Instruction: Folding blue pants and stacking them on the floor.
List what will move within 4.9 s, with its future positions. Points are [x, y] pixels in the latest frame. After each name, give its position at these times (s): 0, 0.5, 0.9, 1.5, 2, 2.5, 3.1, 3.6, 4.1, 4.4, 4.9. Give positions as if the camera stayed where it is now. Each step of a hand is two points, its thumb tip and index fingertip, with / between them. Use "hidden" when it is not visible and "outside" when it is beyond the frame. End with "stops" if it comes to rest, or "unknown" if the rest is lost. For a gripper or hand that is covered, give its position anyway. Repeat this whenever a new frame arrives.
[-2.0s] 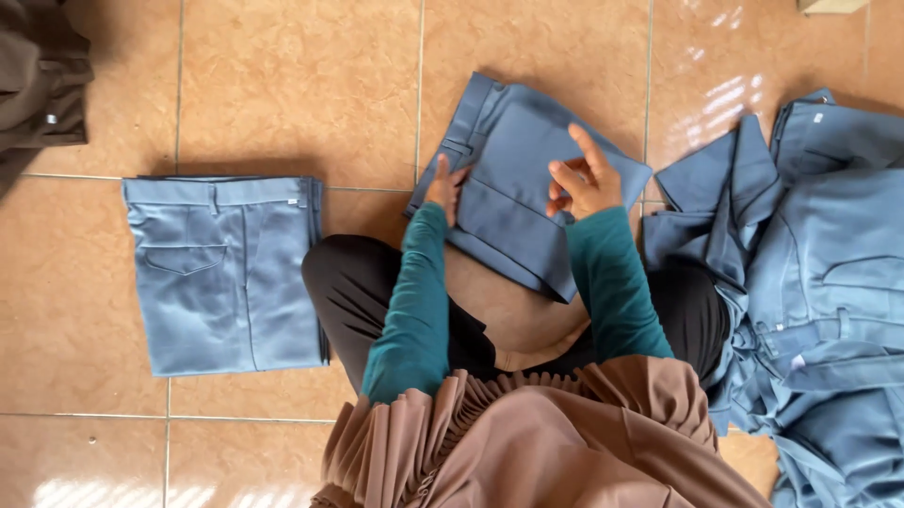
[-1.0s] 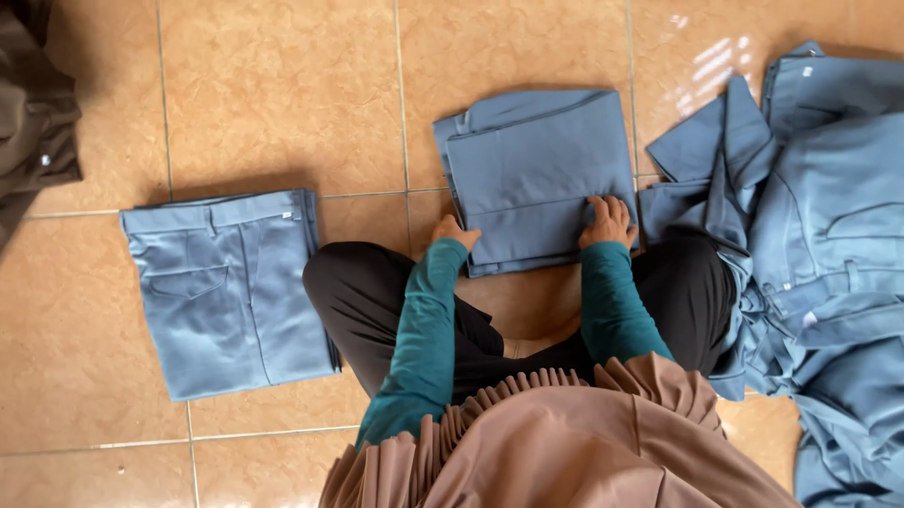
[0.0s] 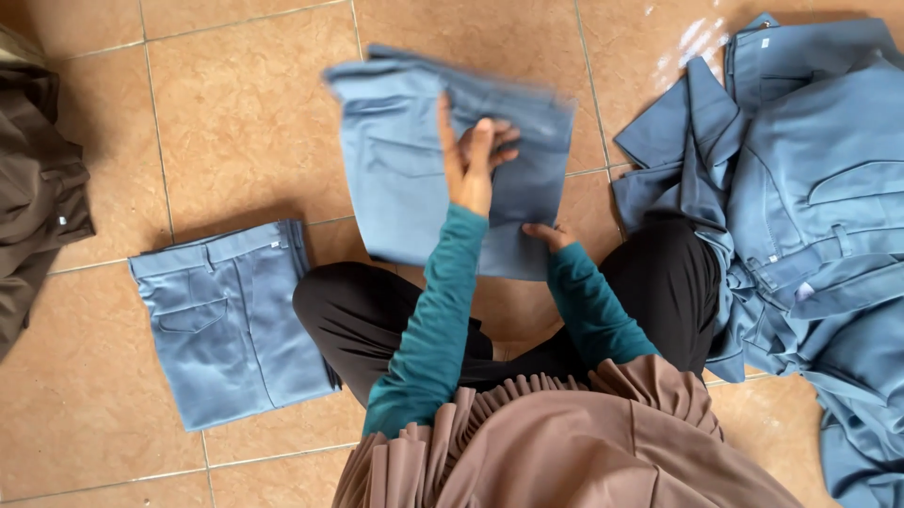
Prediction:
blue pants: [452, 167] [491, 175] [496, 178] [500, 171] [498, 172] [512, 186] [508, 177] [318, 184] [242, 326] [250, 320] [239, 327]
left hand: [488, 125]/[447, 101] [516, 237]/[504, 208] [529, 183]/[524, 151] [470, 142]/[450, 113] [464, 157]/[435, 138] [459, 183]/[433, 191] [449, 177]/[427, 181] [244, 204]/[225, 206] [185, 349]/[171, 354] [198, 343]/[184, 349] [184, 346]/[121, 364]
right hand: [520, 228]/[526, 217] [558, 240]/[568, 225] [533, 172]/[545, 144] [531, 170]/[542, 144] [530, 171]/[542, 145] [560, 174]/[583, 167] [553, 160]/[568, 155] [366, 166]/[374, 142] [276, 306]/[296, 284] [282, 308]/[308, 280] [284, 305]/[304, 270]

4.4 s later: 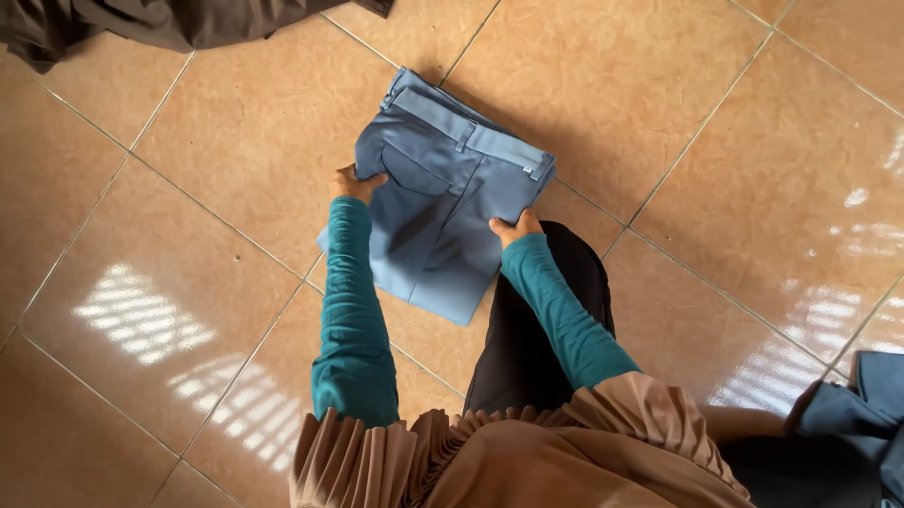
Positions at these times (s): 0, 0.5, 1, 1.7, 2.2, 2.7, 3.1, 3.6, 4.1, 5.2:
blue pants: [441, 198] [438, 197] [468, 220] stops
left hand: [389, 178]/[368, 169] [386, 173]/[334, 142] [502, 172]/[486, 144] [505, 175]/[489, 147] [520, 175]/[508, 145] [611, 195]/[616, 160] [767, 305]/[796, 280] outside outside outside/[894, 368]
right hand: [488, 218]/[516, 213] [500, 221]/[529, 206] [507, 165]/[506, 134] [508, 166]/[509, 136] [525, 166]/[533, 133] [614, 191]/[637, 162] [775, 305]/[814, 295] outside outside outside

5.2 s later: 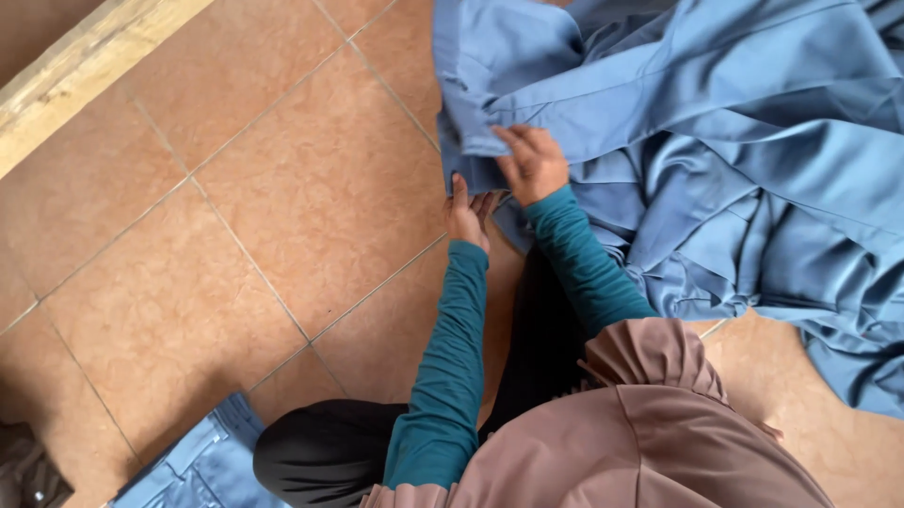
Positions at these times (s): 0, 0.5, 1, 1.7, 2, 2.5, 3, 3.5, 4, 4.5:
blue pants: [650, 85] [571, 130] [411, 216] [380, 245] [333, 270] [322, 274] [324, 272] [323, 276] [325, 271] [273, 255]
left hand: [458, 171]/[470, 177] [401, 231]/[409, 241] [250, 354]/[252, 366] [237, 332]/[266, 315] [187, 378]/[211, 359] [256, 366]/[277, 379] [376, 275]/[380, 271] [386, 271]/[381, 273] [378, 267]/[372, 267] [239, 277]/[256, 255]
right hand: [498, 151]/[496, 129] [436, 232]/[424, 223] [397, 266]/[382, 263] [447, 270]/[419, 257] [455, 242]/[446, 238] [438, 220]/[430, 210] [423, 252]/[418, 242] [431, 254]/[426, 241] [463, 221]/[464, 214] [450, 187]/[404, 173]

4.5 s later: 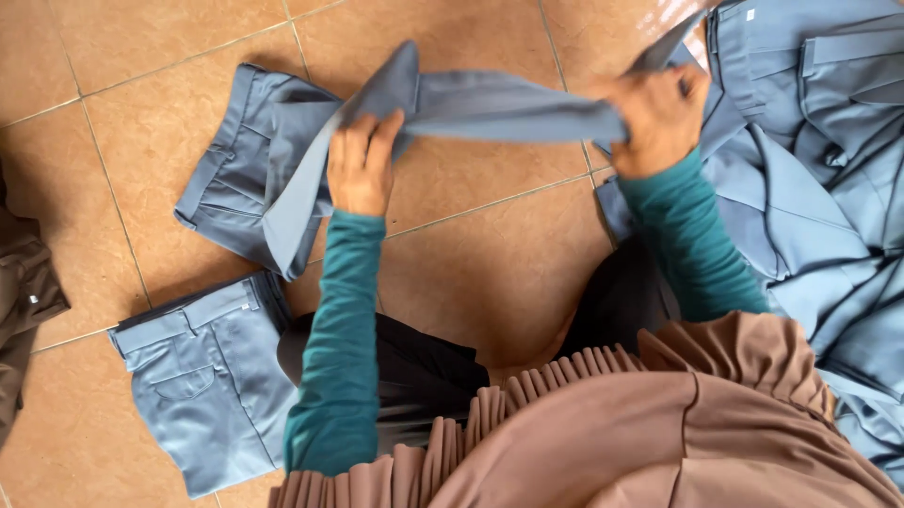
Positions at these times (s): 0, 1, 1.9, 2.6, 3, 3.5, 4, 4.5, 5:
blue pants: [388, 127] [402, 174] [394, 181] [392, 179] [390, 177] [437, 191] [444, 193] [407, 181] [408, 182]
left hand: [369, 132]/[397, 115] [451, 229]/[454, 260] [377, 224]/[394, 220] [395, 210]/[383, 226] [396, 227]/[371, 231] [486, 214]/[485, 198] [617, 236]/[619, 207] [413, 189]/[411, 196] [424, 219]/[406, 193]
right hand: [627, 121]/[595, 86] [588, 161]/[601, 151] [574, 222]/[581, 201] [574, 219]/[603, 212] [570, 216]/[595, 212] [703, 137]/[720, 105] [657, 119]/[672, 76] [494, 183]/[500, 159] [590, 195]/[602, 178]

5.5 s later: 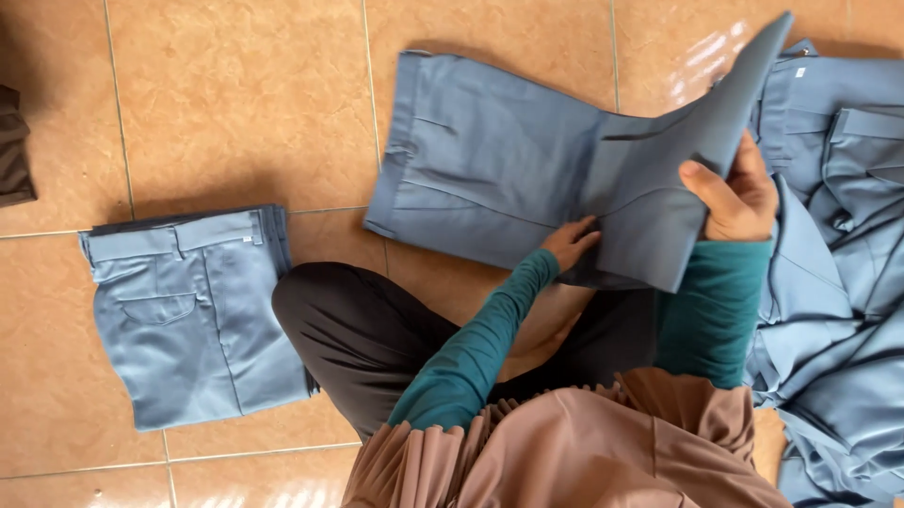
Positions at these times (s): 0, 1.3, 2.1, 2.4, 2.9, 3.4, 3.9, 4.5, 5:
blue pants: [565, 176] [503, 164] [511, 167] [515, 175] [512, 185] [449, 224] [486, 178] [501, 182] [496, 190]
left hand: [597, 235]/[594, 216] [479, 177]/[476, 148] [508, 217]/[506, 187] [450, 200]/[434, 174] [433, 219]/[392, 202] [411, 253]/[387, 240] [558, 234]/[547, 269] [437, 251]/[411, 259] [406, 236]/[397, 224]
right hand: [684, 165]/[719, 112] [497, 170]/[511, 141] [537, 230]/[562, 203] [545, 236]/[567, 209] [526, 280]/[560, 227] [503, 289]/[496, 253] [522, 242]/[536, 230] [561, 235]/[588, 212] [576, 215]/[586, 211]

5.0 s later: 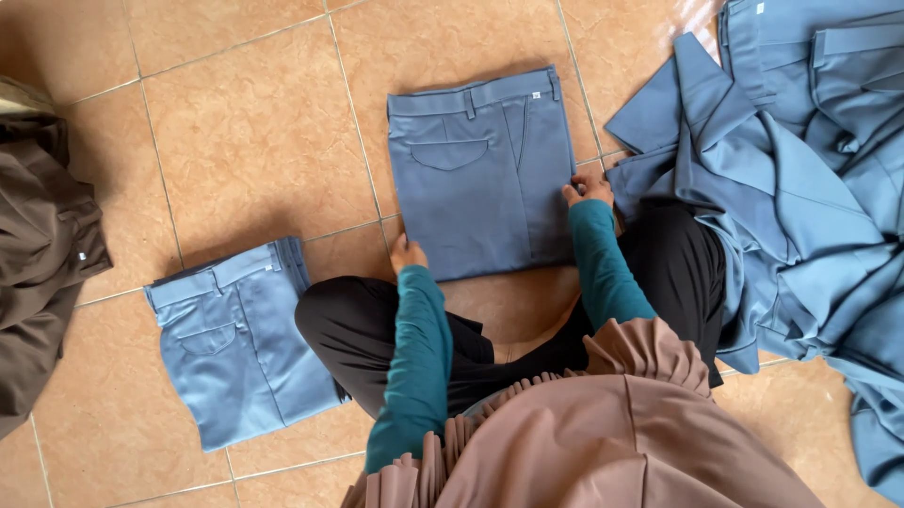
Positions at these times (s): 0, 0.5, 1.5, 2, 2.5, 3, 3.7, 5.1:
blue pants: [483, 178] [490, 173] [489, 175] [492, 173] [490, 173] [488, 170] [491, 174] [343, 197]
left hand: [411, 238]/[402, 229] [409, 201]/[404, 215] [397, 199]/[392, 207] [415, 242]/[407, 245] [485, 198]/[476, 170] [504, 176]/[494, 146] [435, 192]/[405, 176] [260, 218]/[240, 225]
right hand: [564, 186]/[575, 181] [579, 170]/[582, 170] [577, 187]/[586, 188] [590, 251]/[606, 240] [551, 180]/[560, 155] [516, 175]/[531, 141] [527, 170]/[530, 145] [382, 165]/[407, 141]

